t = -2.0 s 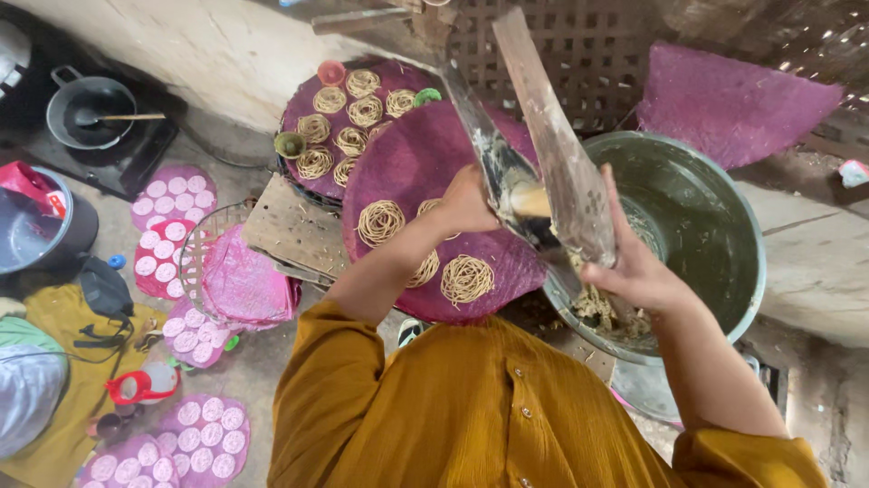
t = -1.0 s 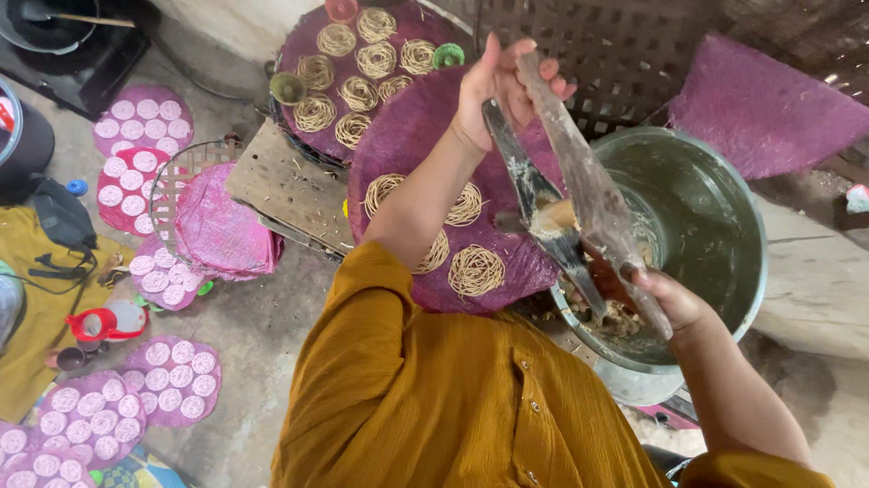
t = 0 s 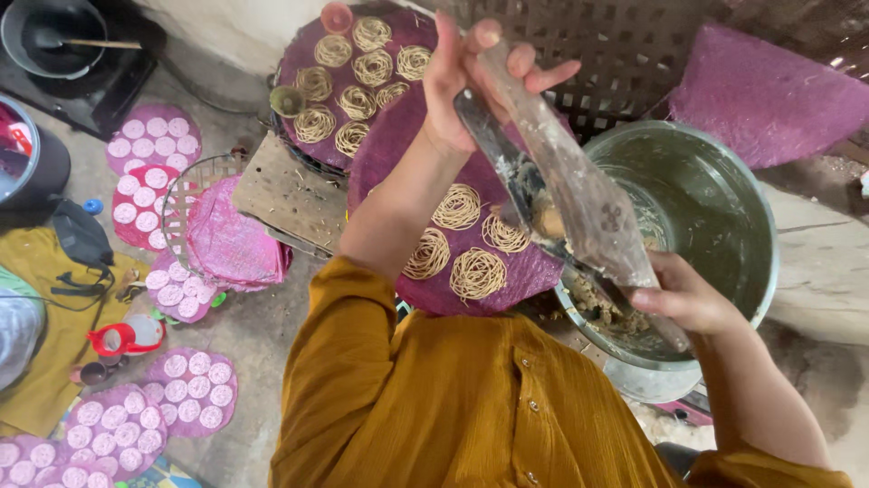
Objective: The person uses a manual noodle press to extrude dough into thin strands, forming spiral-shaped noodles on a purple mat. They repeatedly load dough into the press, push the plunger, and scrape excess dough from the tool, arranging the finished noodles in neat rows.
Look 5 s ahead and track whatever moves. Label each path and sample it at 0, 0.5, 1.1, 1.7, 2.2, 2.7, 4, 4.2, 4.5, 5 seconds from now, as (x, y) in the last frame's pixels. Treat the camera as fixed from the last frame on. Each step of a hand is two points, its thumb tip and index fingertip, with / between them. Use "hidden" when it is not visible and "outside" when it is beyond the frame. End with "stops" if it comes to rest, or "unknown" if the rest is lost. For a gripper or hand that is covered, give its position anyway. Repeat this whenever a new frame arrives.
noodle press barrel with dark handles: (532, 210) (562, 226) (562, 192) (559, 174) (553, 202) (529, 155) (484, 157) (503, 163) (534, 112) (540, 116)
wooden noodle press plunger: (592, 206) (616, 226) (614, 192) (613, 175) (600, 206) (569, 143) (516, 145) (538, 155) (573, 103) (574, 110)
left hand: (441, 17)/(484, 49) (504, 59)/(572, 56) (487, 21)/(555, 4) (474, 1)/outside (474, 37)/(541, 21) outside outside (393, 12)/outside outside outside
right hand: (643, 299)/(615, 278) (654, 305)/(628, 285) (660, 259)/(634, 255) (662, 251)/(652, 235) (641, 274)/(626, 261) (625, 198)/(595, 221) (575, 193)/(568, 193) (590, 200)/(586, 209) (636, 155)/(611, 173) (626, 140)/(614, 168)

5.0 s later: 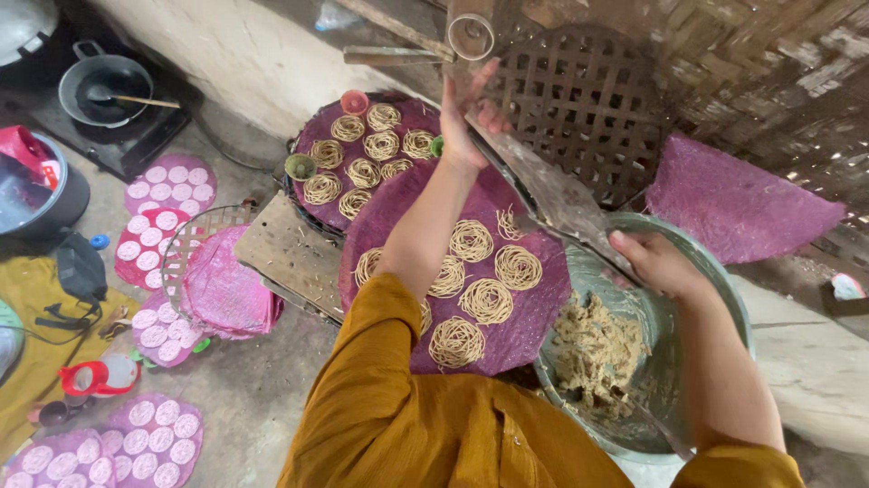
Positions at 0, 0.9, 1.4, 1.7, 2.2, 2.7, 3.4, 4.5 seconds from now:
noodle press barrel with dark handles: (530, 203) (512, 194) (542, 216) (649, 253) (634, 340) (641, 373) (603, 327) (546, 324)
wooden noodle press plunger: (559, 201) (540, 186) (570, 215) (679, 243) (660, 349) (681, 390) (785, 420) (627, 322)
wooden-handled dough spatula: (659, 424) (659, 424) (659, 424) (659, 424) (659, 424) (659, 424) (659, 424) (663, 383)
left hand: (442, 63)/(499, 44) (405, 40)/(470, 20) (464, 68)/(526, 59) (557, 140)/(592, 136) (599, 369)/(617, 328) (621, 352)/(626, 344) (589, 319)/(594, 307) (582, 324)/(591, 297)
right hand: (608, 231)/(598, 254) (586, 228)/(584, 227) (613, 258)/(604, 264) (690, 317)/(651, 322) (643, 391)/(625, 388) (684, 350)/(724, 317) (799, 409)/(829, 393) (636, 376)/(634, 371)

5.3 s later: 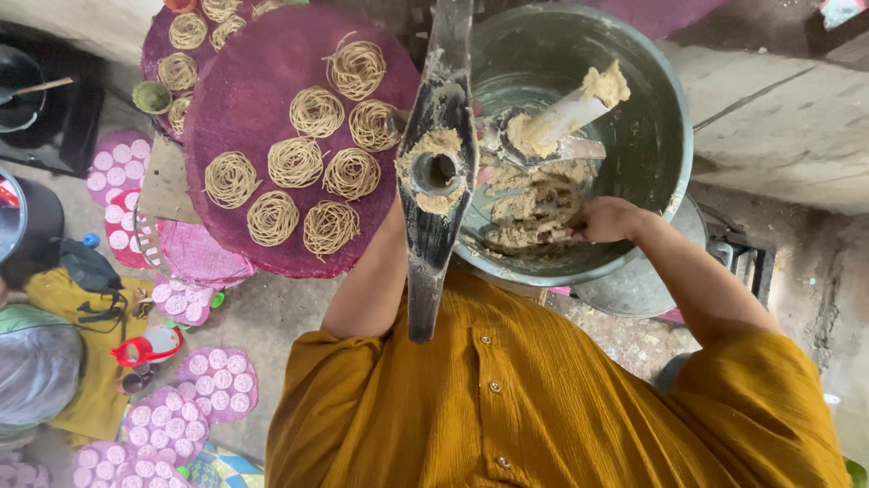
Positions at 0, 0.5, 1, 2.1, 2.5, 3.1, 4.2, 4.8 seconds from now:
noodle press barrel with dark handles: (437, 171) (455, 111) (544, 129) (520, 94) (487, 69) (545, 105) (532, 111) (509, 87)
wooden-handled dough spatula: (581, 224) (672, 194) (734, 128) (747, 130) (630, 139) (694, 135) (673, 139) (590, 142)
left hand: (466, 143)/(473, 114) (412, 83)/(419, 63) (501, 124)/(526, 88) (498, 104)/(504, 69) (483, 35)/(489, 21) (528, 114)/(531, 79) (520, 115)/(521, 86) (501, 89)/(496, 62)
right hand: (567, 235)/(559, 228) (709, 210)/(680, 190) (697, 137)/(708, 94) (719, 105)/(740, 91) (649, 151)/(669, 117) (620, 134)/(621, 105) (602, 140)/(591, 123) (607, 164)/(624, 146)

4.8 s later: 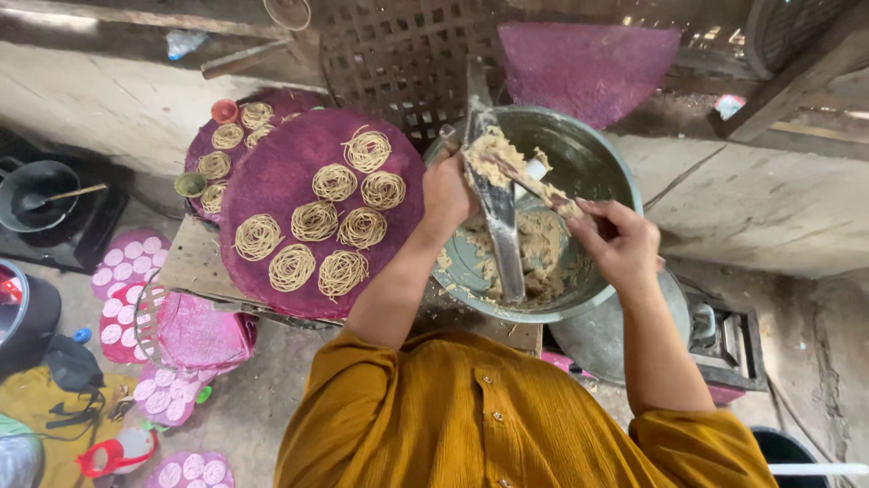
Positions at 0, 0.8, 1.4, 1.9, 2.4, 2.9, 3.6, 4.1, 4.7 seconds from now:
noodle press barrel with dark handles: (489, 169) (506, 181) (435, 152) (361, 172) (429, 214) (415, 200) (182, 302) (189, 288) (196, 310)
wooden noodle press plunger: (523, 176) (523, 176) (523, 176) (452, 300) (471, 220) (306, 208) (93, 273) (87, 268) (68, 270)
wooden-handled dough spatula: (557, 199) (580, 204) (609, 231) (582, 282) stops
round purple mesh tray of noodles: (323, 214) (323, 214) (323, 214) (323, 214) (323, 214) (323, 214) (323, 214) (334, 211) (377, 213)
left hand: (483, 171)/(477, 152) (474, 142)/(486, 136) (423, 116)/(443, 109) (409, 214)/(415, 183) (418, 230)/(411, 215) (417, 221)/(402, 206) (223, 280)/(188, 255) (203, 287)/(162, 258) (219, 300)/(164, 267)
right hand: (575, 221)/(587, 207) (580, 211)/(593, 199) (619, 248)/(624, 235) (541, 249)/(465, 249) (522, 217)/(531, 147) (456, 262)/(480, 181) (478, 208)/(494, 188) (463, 223)/(454, 216) (436, 114)/(453, 109)

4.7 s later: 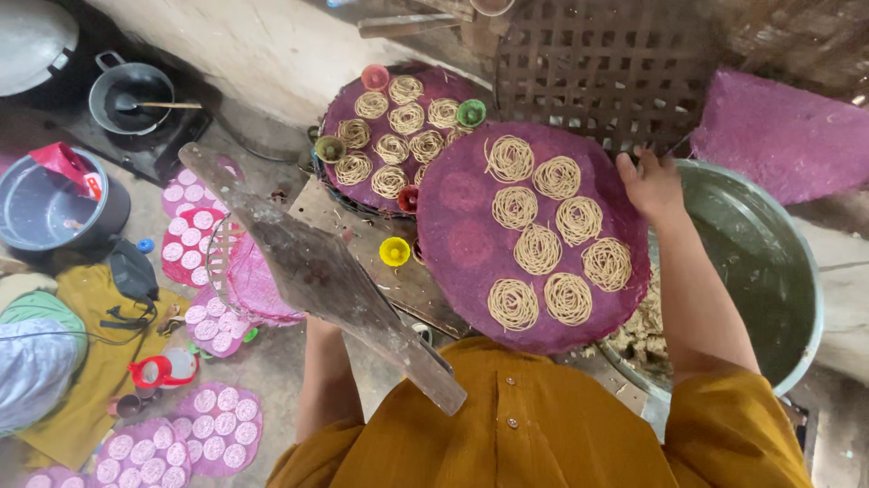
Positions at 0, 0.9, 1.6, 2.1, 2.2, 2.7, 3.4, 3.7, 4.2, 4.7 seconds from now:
noodle press barrel with dark handles: (333, 291) hidden hidden (406, 238) (475, 232) (529, 266) (533, 253) (514, 244) (498, 240) (534, 240)
wooden noodle press plunger: (319, 274) (341, 268) (350, 264) (445, 235) (522, 221) (615, 239) (582, 234) (561, 232) (546, 236) (580, 240)
left hand: (355, 287)/(311, 239) (374, 282)/(351, 250) (382, 278)/(356, 242) (445, 264)/(436, 237) (494, 259)/(481, 218) (473, 187)/(556, 51) (425, 108)/(469, 111) (392, 86)/(439, 97) (377, 90)/(422, 103) (432, 103)/(486, 86)
right hand: (612, 143)/(625, 140) (501, 172)/(498, 169) (525, 150)/(528, 147) (683, 348)/(695, 326) (657, 344)/(665, 302) (669, 332)/(570, 307) (641, 291)/(604, 287) (624, 301)/(597, 290) (608, 306)/(589, 297) (651, 296)/(625, 282)

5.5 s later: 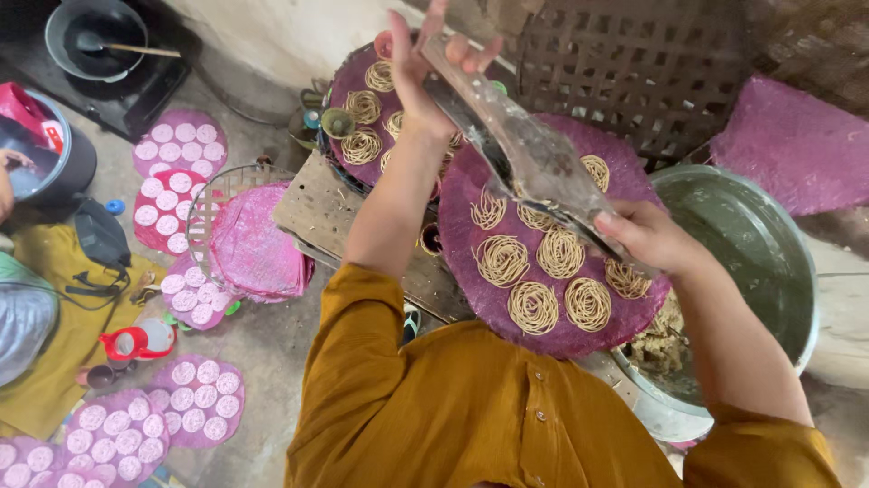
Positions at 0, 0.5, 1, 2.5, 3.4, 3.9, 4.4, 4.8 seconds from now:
noodle press barrel with dark handles: (505, 169) (490, 171) (502, 203) (491, 132) (681, 209) (619, 313) (576, 385) hidden
wooden noodle press plunger: (546, 160) (528, 164) (541, 208) (518, 116) (723, 202) (637, 454) (556, 377) (546, 349)
left hand: (387, 20)/outside (362, 20)/outside (411, 69)/(469, 46) outside (335, 95)/(371, 64) (379, 175)/(383, 164) (390, 206)/(376, 193) (383, 220)/(380, 207)
right hand: (602, 219)/(590, 234) (587, 225)/(580, 214) (592, 258)/(587, 248) (569, 168)/(574, 153) (715, 306)/(680, 290) outside (590, 425)/(599, 399) (559, 368)/(572, 341)

